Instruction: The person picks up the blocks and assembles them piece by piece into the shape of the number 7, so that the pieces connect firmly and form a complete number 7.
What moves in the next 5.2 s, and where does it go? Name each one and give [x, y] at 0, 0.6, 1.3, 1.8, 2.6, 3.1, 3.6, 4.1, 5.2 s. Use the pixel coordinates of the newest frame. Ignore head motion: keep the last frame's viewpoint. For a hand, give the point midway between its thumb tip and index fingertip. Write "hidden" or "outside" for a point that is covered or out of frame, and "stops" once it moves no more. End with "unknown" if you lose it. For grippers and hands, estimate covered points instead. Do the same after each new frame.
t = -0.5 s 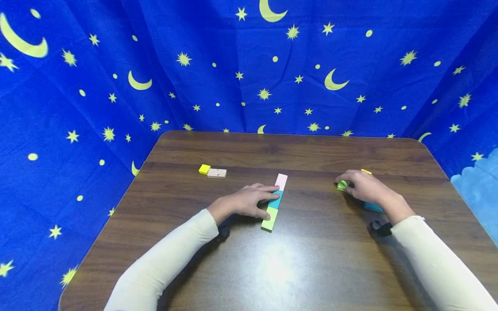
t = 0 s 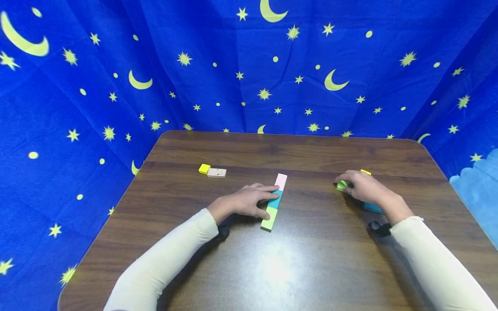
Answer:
long yellow block: [365, 175] [362, 185] [363, 183] [361, 181] [353, 166] [325, 162] [301, 168] [290, 168] [286, 169]
right hand: [338, 185] [361, 184] [362, 182] [361, 181] [352, 165] [323, 162] [299, 167] [288, 169] [281, 171]

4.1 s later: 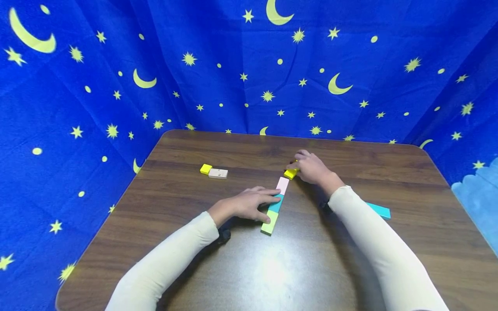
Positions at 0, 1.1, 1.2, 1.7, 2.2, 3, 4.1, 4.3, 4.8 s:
right hand: [290, 171] [283, 173] [283, 173] [284, 171] [313, 170] [344, 183] [340, 190] stops

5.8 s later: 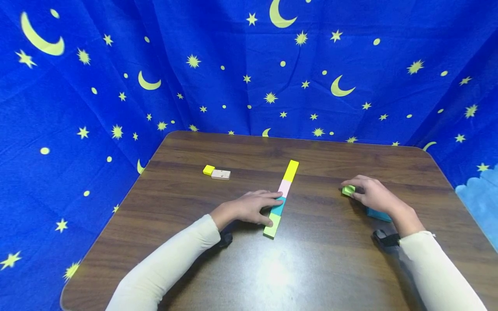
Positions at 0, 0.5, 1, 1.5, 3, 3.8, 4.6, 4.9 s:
small light green block: [349, 190] [347, 185] [333, 176] [319, 164] [295, 157] stops
right hand: [346, 190] [345, 186] [329, 175] [317, 162] [296, 156] [296, 157] [300, 154] [314, 156]

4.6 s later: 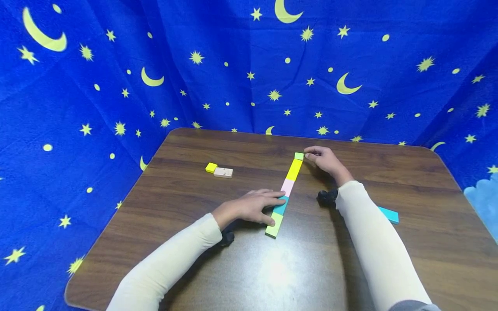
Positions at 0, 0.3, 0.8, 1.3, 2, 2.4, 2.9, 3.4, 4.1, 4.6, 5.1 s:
teal rectangular block: [389, 215] [389, 215] [389, 215] [389, 215] [386, 211] [385, 211] [382, 209] [380, 209] [373, 199] [362, 196] [342, 173]
right hand: [304, 153] [318, 155] [351, 180] [380, 207] [377, 211] [376, 210] [372, 207] [371, 207] [364, 197] [353, 193] [335, 171]

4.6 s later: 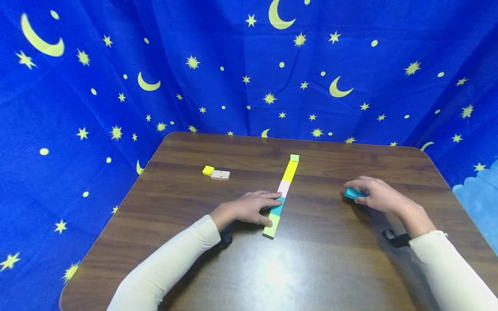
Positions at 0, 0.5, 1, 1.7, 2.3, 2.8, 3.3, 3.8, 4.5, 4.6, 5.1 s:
teal rectangular block: [356, 194] [337, 172] [310, 161] [284, 154] [276, 156] [274, 159] [278, 158] stops
right hand: [347, 193] [330, 172] [305, 160] [280, 153] [270, 156] [271, 158] [273, 156] [275, 155] [276, 154] [277, 152] [311, 152]

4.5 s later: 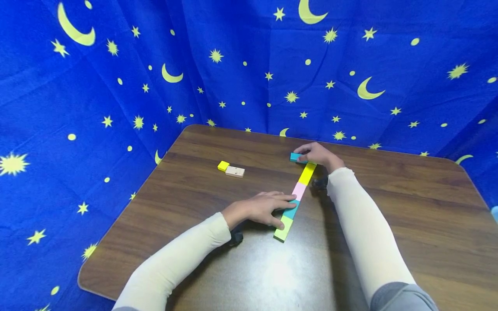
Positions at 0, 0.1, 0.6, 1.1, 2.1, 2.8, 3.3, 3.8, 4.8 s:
right hand: [294, 155] [296, 153] [332, 155] [330, 160] [313, 157] [305, 162] stops

